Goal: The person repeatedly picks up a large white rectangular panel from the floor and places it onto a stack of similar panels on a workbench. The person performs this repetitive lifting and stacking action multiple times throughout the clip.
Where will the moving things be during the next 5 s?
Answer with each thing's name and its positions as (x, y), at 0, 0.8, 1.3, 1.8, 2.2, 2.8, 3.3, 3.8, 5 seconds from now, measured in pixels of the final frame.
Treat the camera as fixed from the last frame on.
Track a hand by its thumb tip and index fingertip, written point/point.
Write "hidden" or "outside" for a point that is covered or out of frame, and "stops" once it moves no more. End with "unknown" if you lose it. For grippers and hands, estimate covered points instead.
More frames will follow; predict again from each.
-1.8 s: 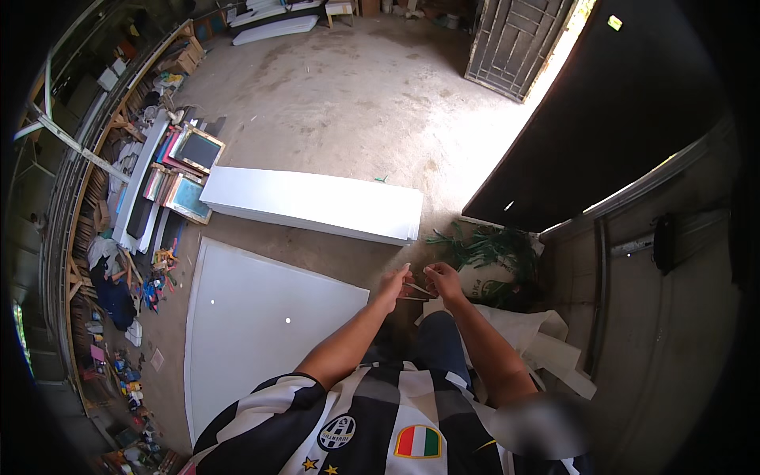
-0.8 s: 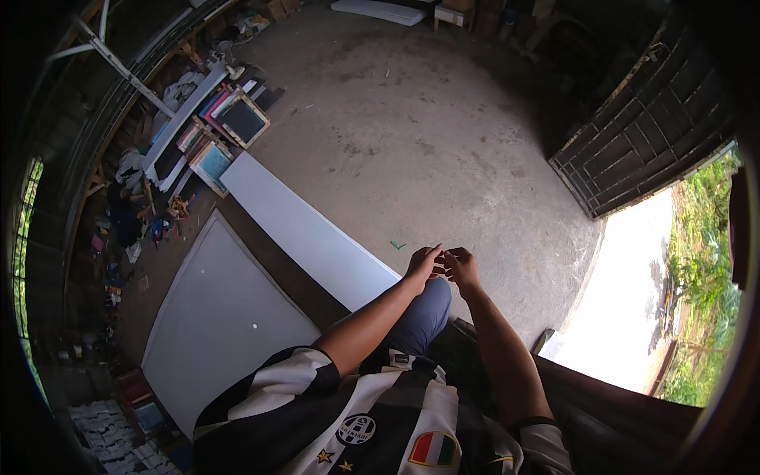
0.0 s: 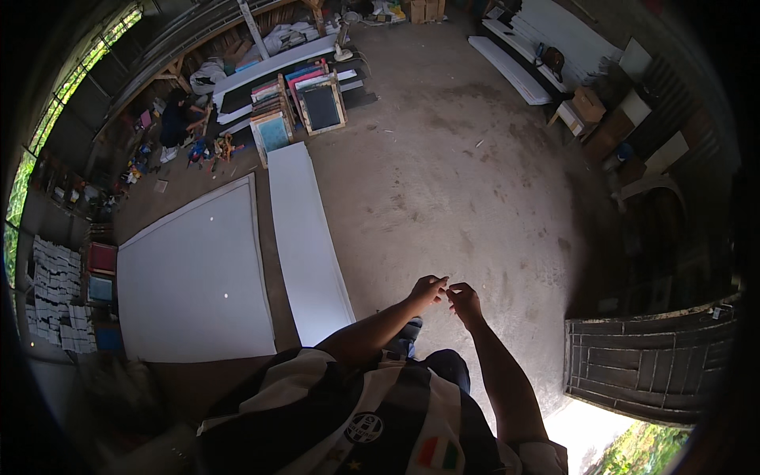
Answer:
bundle of long white panels: (305, 252) (305, 252) (305, 252) (305, 252) (305, 252) (308, 244) (301, 236) (301, 230) (320, 164)
left hand: (447, 277)/(444, 286) (396, 209)/(399, 219) (355, 220)/(357, 227) (355, 240)/(340, 250) (354, 254)/(329, 263) (348, 254)/(322, 256) (318, 258)/(306, 255) (318, 248)/(307, 257) (329, 217)/(319, 221)
right hand: (446, 290)/(449, 287) (402, 222)/(398, 213) (373, 223)/(357, 214) (357, 206)/(336, 207) (330, 222)/(317, 229) (325, 222)/(316, 232) (307, 215)/(301, 223) (303, 201)/(296, 207) (335, 130)/(330, 133)

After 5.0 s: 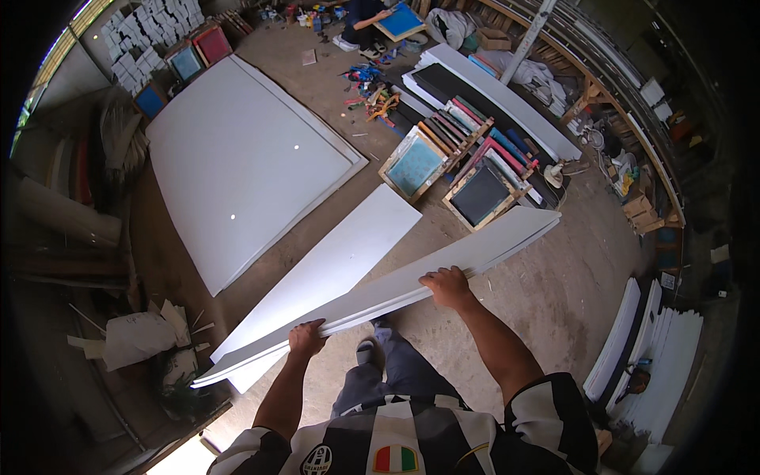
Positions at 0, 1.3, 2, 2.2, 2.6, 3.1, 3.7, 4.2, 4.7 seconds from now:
bundle of long white panels: (382, 292) (584, 255) (612, 160) (612, 148) (606, 126) (588, 102) (558, 97) (539, 111) (528, 113)
left hand: (330, 335)/(323, 321) (553, 246)/(556, 229) (587, 157)/(589, 154) (590, 148)/(591, 140) (582, 127)/(585, 124) (570, 107)/(574, 103) (530, 95)/(539, 91) (519, 113)/(527, 109) (502, 112)/(509, 107)
right hand: (434, 286)/(427, 283) (592, 290)/(593, 276) (629, 203)/(629, 191) (627, 187)/(627, 175) (627, 164)/(626, 152) (616, 145)/(614, 133) (571, 130)/(570, 115) (555, 149)/(553, 134) (541, 144)/(537, 129)

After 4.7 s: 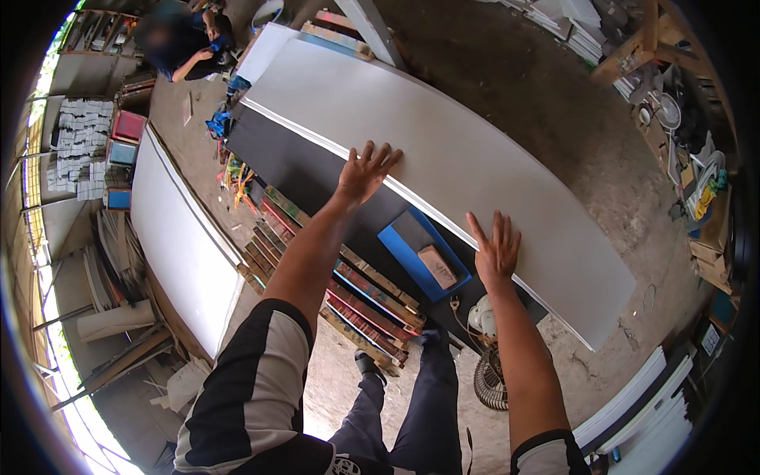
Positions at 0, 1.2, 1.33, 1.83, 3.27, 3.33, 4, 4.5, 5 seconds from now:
bundle of long white panels: (449, 160) (432, 135) (434, 137) (439, 157) (451, 164) (451, 160) (434, 154) (325, 124) (325, 124)
left hand: (378, 172)/(398, 150) (370, 147)/(362, 149) (373, 149)/(365, 152) (370, 155)/(358, 153) (412, 175)/(387, 182) (416, 177)/(389, 183) (388, 158)/(367, 164) (395, 217)/(384, 212) (331, 340)/(329, 325)
right hand: (486, 239)/(472, 211) (416, 198)/(414, 169) (438, 183)/(457, 153) (493, 159)/(513, 143) (572, 243)/(586, 259) (574, 248)/(586, 263) (578, 249)/(590, 265) (512, 242)/(538, 233) (354, 313)/(376, 287)

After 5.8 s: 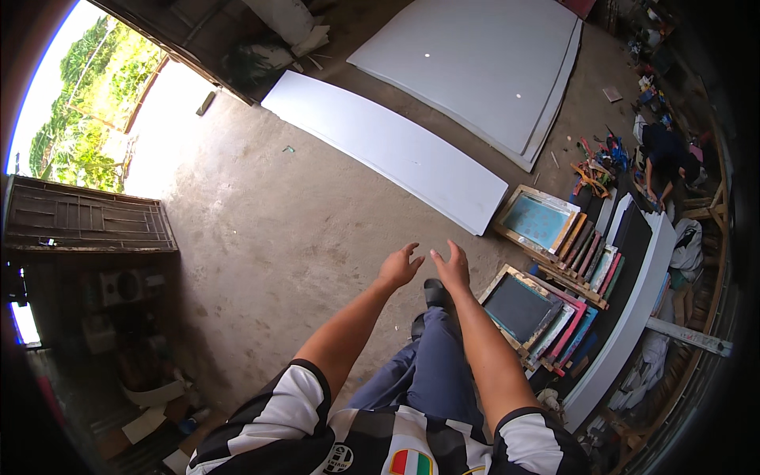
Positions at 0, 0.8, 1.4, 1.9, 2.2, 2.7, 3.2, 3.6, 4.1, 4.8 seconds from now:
bundle of long white panels: (387, 145) (387, 145) (387, 145) (387, 145) (387, 145) (376, 132) (371, 138) (373, 135) (376, 143) (370, 215)
left hand: (424, 259)/(416, 244) (354, 185)/(353, 169) (342, 163)/(358, 151) (346, 170)/(362, 151) (349, 170)/(364, 151) (350, 136)/(364, 128) (358, 140)/(365, 137) (356, 130)/(366, 122) (340, 130)/(351, 129) (321, 187)/(336, 180)
right hand: (433, 253)/(451, 241) (362, 182)/(382, 166) (381, 180)/(391, 154) (383, 183)/(389, 157) (388, 179)/(388, 156) (393, 156)/(393, 141) (397, 160)/(398, 154) (406, 156)/(406, 149) (408, 180)/(406, 169) (393, 259)/(396, 244)

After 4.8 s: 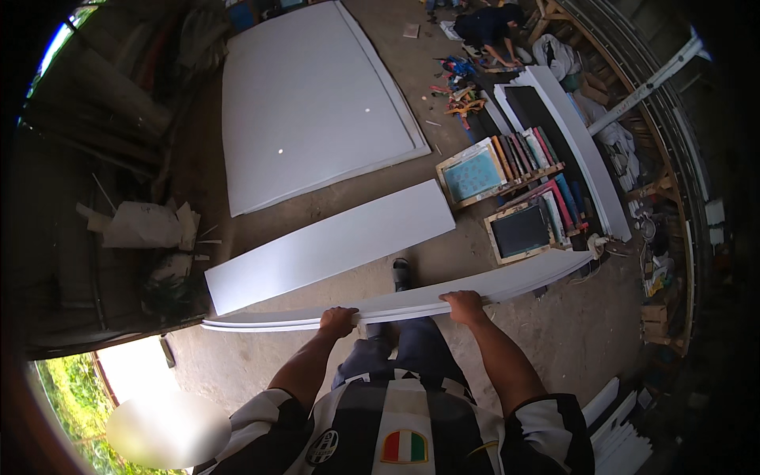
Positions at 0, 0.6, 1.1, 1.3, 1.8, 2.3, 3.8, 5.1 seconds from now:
bundle of long white panels: (404, 303) (493, 315) (566, 314) (585, 294) (631, 239) (641, 186) (589, 177) (586, 176)
left hand: (356, 327)/(357, 311) (440, 321)/(442, 303) (532, 310)/(536, 294) (557, 289)/(560, 274) (608, 226)/(609, 219) (625, 165)/(629, 164) (572, 166)/(559, 160) (576, 159)/(564, 151)
right hand: (452, 306)/(442, 298) (526, 338)/(522, 326) (589, 342)/(588, 330) (611, 322)/(609, 309) (652, 268)/(649, 258) (656, 224)/(657, 211) (595, 212)/(594, 195) (600, 191)/(604, 184)

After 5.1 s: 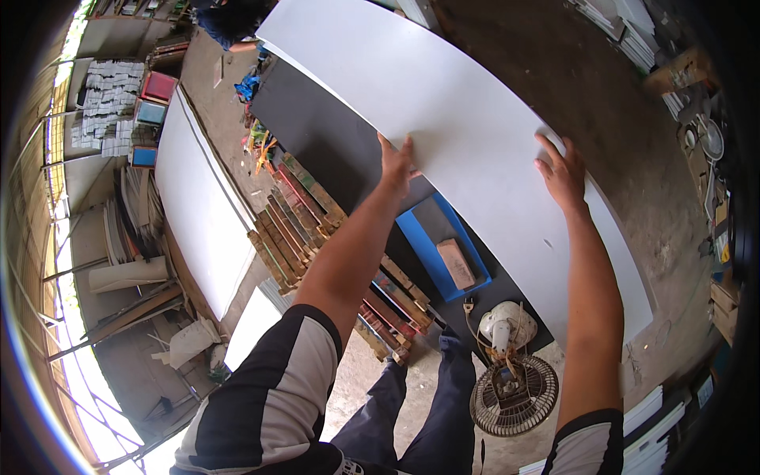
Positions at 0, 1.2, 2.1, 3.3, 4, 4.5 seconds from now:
bundle of long white panels: (481, 140) (538, 197) (506, 171) (489, 142) (455, 115) (455, 115)
left hand: (411, 136)/(386, 131) (455, 177)/(455, 193) (444, 162)/(445, 176) (437, 156)/(402, 161) (460, 189)/(450, 190) (371, 299)/(387, 301)
right hand: (538, 162)/(547, 134) (629, 300)/(636, 305) (602, 271)/(604, 270) (595, 275)/(627, 269) (556, 264)/(581, 236) (381, 316)/(388, 285)

